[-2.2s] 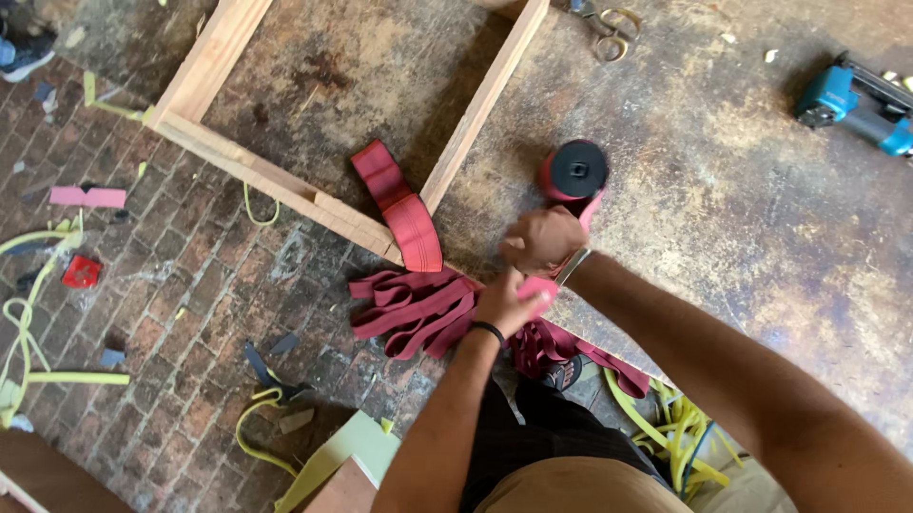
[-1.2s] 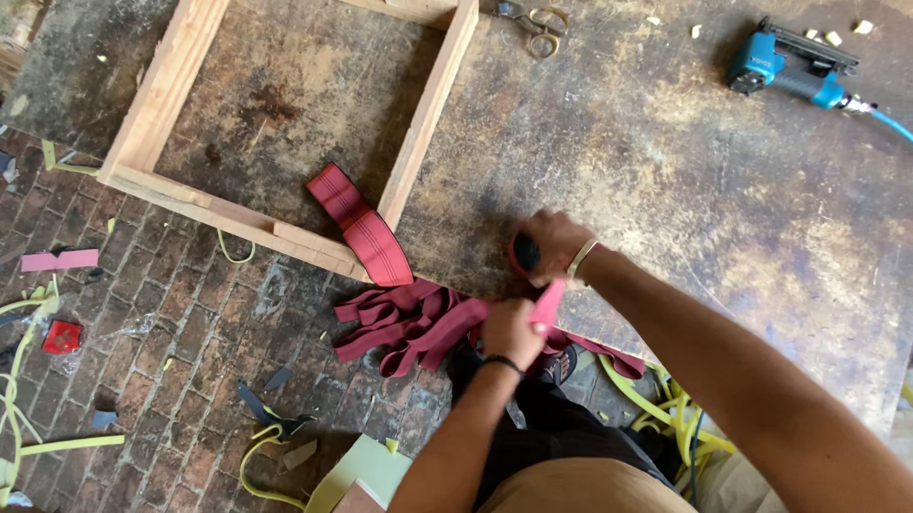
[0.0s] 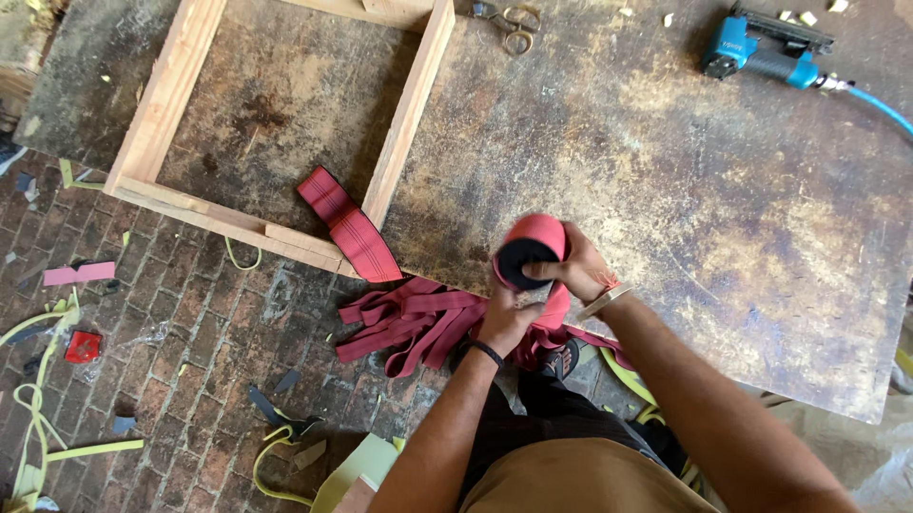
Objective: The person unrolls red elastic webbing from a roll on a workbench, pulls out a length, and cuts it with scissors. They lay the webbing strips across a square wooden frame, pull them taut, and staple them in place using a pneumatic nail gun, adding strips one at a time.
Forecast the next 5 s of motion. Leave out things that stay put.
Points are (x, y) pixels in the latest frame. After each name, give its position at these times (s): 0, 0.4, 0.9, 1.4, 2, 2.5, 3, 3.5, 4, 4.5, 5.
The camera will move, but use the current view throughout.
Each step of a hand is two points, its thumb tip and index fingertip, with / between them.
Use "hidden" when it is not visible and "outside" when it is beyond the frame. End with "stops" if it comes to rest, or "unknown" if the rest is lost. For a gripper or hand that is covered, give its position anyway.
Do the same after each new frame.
red elastic webbing roll: (529, 252) (611, 141) (518, 181) (442, 195) (375, 128) (302, 147) (288, 116) (212, 101) (150, 172) (361, 168) (365, 224)
left hand: (549, 300)/(530, 260) (348, 319)/(328, 330) (492, 279)/(480, 250) (493, 266)/(468, 238) (177, 361)/(149, 337) outside outside (230, 243)/(213, 224) (182, 252)/(179, 210) (232, 310)/(212, 282) (306, 321)/(322, 310)
right hand: (527, 275)/(542, 226) (606, 168)/(652, 100) (507, 222)/(552, 122) (427, 242)/(456, 130) (367, 165)/(376, 73) (311, 172)/(302, 84) (301, 125)/(307, 57) (163, 122)/(182, 53) (118, 200)/(106, 132) (271, 198)/(307, 145) (303, 248)/(361, 204)

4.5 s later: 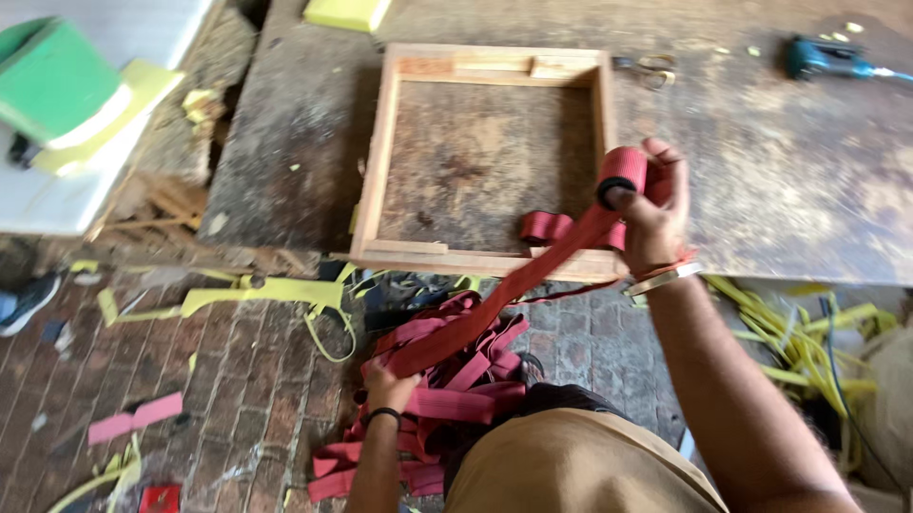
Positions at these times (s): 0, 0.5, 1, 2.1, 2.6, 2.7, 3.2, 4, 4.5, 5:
red elastic webbing roll: (622, 177) (683, 204) (660, 200) (541, 325) (495, 348) (480, 328) (413, 230) (498, 205) stops
red elastic webbing strip: (556, 229) (556, 229) (556, 229) (535, 240) (498, 208) (463, 125) (437, 132) (435, 175) stops
black roll core: hidden hidden hidden (591, 273) (548, 216) (528, 139) (488, 57) (628, 259) (657, 337) hidden
left hand: (417, 371)/(385, 350) (576, 329)/(571, 322) (649, 266)/(644, 242) (531, 341)/(533, 339) (481, 342)/(495, 326) (463, 324)/(482, 311) (404, 230)/(405, 216) (500, 130)/(488, 129) (549, 257)/(554, 252) (626, 291)/(632, 289)
right hand: (617, 194)/(653, 144) (677, 219)/(733, 169) (674, 218)/(693, 163) (576, 264)/(573, 263) (527, 198)/(510, 203) (503, 108)/(490, 105) (462, 28)/(465, 34) (649, 244)/(630, 240) (675, 318)/(643, 327) outside

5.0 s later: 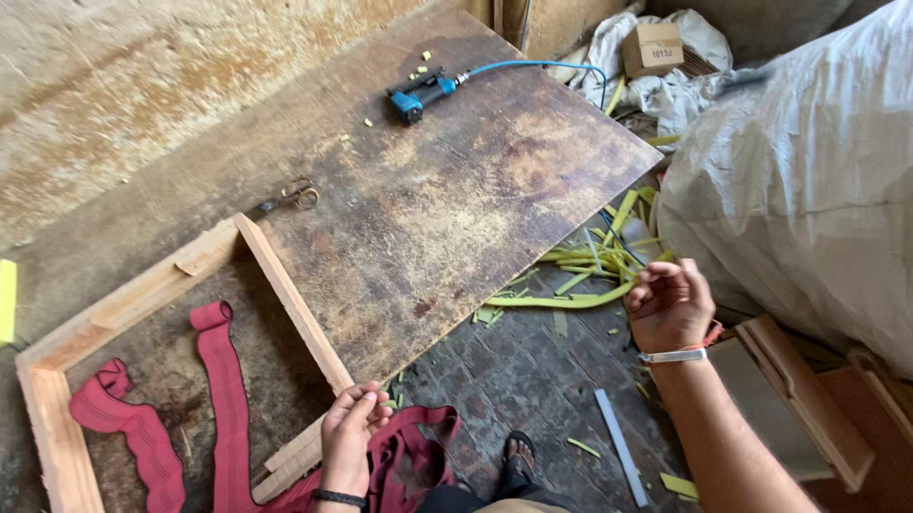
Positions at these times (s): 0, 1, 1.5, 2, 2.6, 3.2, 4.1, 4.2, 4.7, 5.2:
red elastic webbing roll: (227, 399) (227, 399) (227, 399) (227, 399) (227, 399) (222, 381) (267, 330) (262, 318) (269, 395) (286, 373)
blue pneumatic staple gun: (422, 94) (422, 94) (422, 94) (408, 104) (461, 191) (335, 272) (229, 270) stops
left hand: (368, 398)/(375, 390) (326, 310)/(346, 300) (358, 251)/(378, 243) (369, 276)/(381, 271) (335, 323)/(344, 313) (259, 434)/(226, 438) (303, 429)/(304, 408) (284, 419)/(285, 402) (205, 323)/(205, 291) (215, 306)/(229, 322)
right hand: (681, 274)/(651, 278) (489, 251)/(467, 255) (471, 167)/(473, 164) (427, 139)/(417, 112) (458, 213)/(481, 196) (352, 297)/(361, 286) (216, 244)/(212, 248) (208, 240)/(206, 252) (246, 352)/(238, 362) (252, 351)/(274, 328)

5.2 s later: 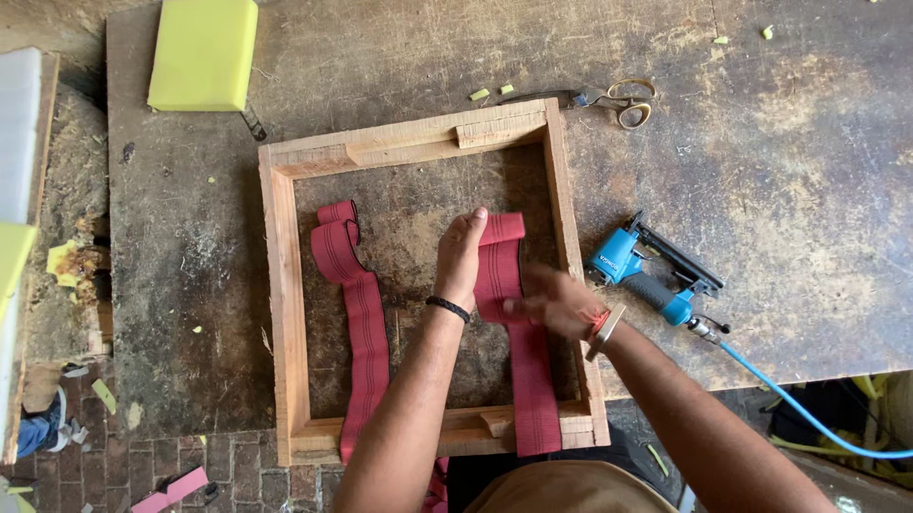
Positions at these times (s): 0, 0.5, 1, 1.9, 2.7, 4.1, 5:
red elastic webbing roll: (519, 328) (527, 329) (522, 337) (521, 301) (530, 275) stops
red elastic webbing strip: (364, 321) (364, 321) (364, 321) (364, 321) (364, 321) (364, 321) (479, 276)
blue pneumatic staple gun: (651, 271) (651, 271) (651, 271) (656, 258) (593, 129) (526, 109) (625, 235)
left hand: (480, 211)/(478, 231) (500, 240)/(500, 229) (498, 245)/(489, 239) (510, 161)/(509, 161) (526, 123)/(516, 123) (448, 149)/(450, 123) (498, 283)/(491, 247)
right hand: (509, 297)/(524, 269) (535, 241)/(527, 241) (536, 243)/(541, 224) (596, 240)/(612, 218) (584, 166)/(591, 169) (524, 139)/(537, 151) (546, 224)/(541, 242)

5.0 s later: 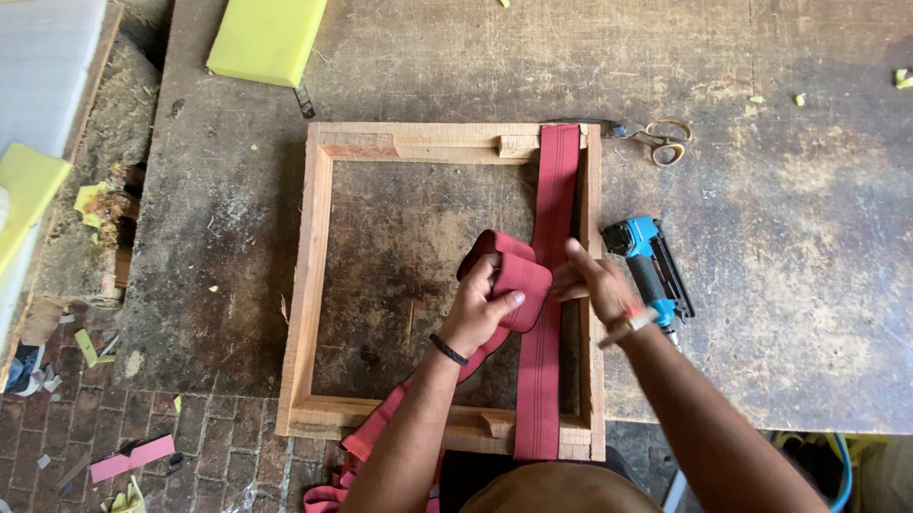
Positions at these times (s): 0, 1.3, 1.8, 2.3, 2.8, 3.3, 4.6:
red elastic webbing strip: (506, 285) (516, 255) (519, 226) (491, 260) (488, 267) (487, 272) (465, 261)
blue pneumatic staple gun: (648, 266) (648, 266) (648, 266) (648, 267) (563, 145) (549, 143) (568, 302)
left hand: (521, 295)/(520, 260) (512, 256)/(511, 235) (519, 206)/(518, 205) (513, 143)/(513, 142) (519, 148)/(516, 145) (504, 145)/(503, 125) (500, 336)/(493, 304)
right hand: (572, 248)/(562, 264) (536, 253)/(541, 244) (556, 231)/(564, 216) (627, 296)/(666, 267) (554, 169)/(562, 176) (541, 168)/(547, 173) (564, 286)/(547, 272)

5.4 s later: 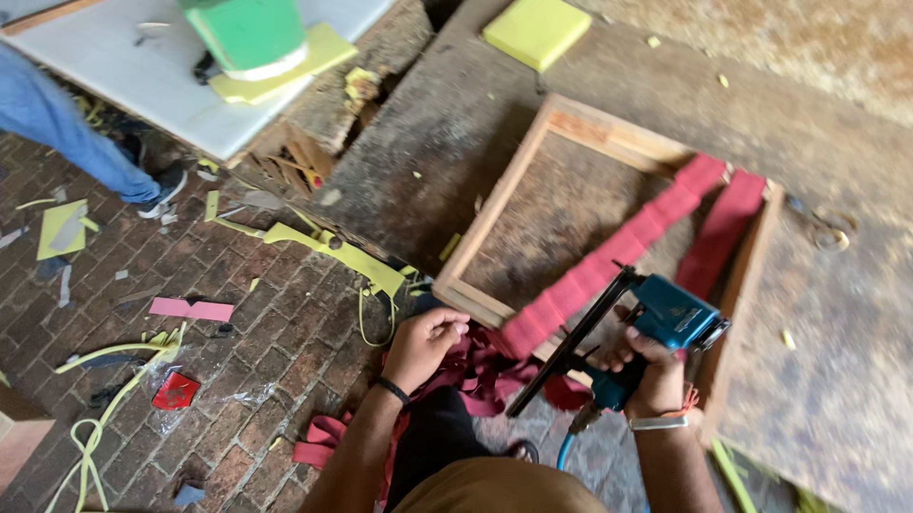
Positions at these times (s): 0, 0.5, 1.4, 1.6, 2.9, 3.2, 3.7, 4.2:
blue pneumatic staple gun: (645, 335) (460, 197) (470, 224) (472, 231) (512, 277) (568, 328) (725, 405) (826, 389)
silver staple strip: hidden hidden hidden hidden (428, 177) (493, 246) (696, 341) hidden
left hand: (458, 328)/(464, 320) (319, 174)/(312, 159) (262, 33)/(240, 16) (266, 19)/(248, 12) (432, 187)/(436, 199) (491, 259)/(498, 256) (679, 355)/(668, 339) (653, 347)/(668, 343)
right hand: (631, 332)/(620, 314) (475, 204)/(467, 199) (472, 245)/(466, 240) (471, 256)/(461, 247) (514, 292)/(513, 277) (570, 346)/(563, 317) (707, 414)/(681, 373) (810, 394)/(788, 352)

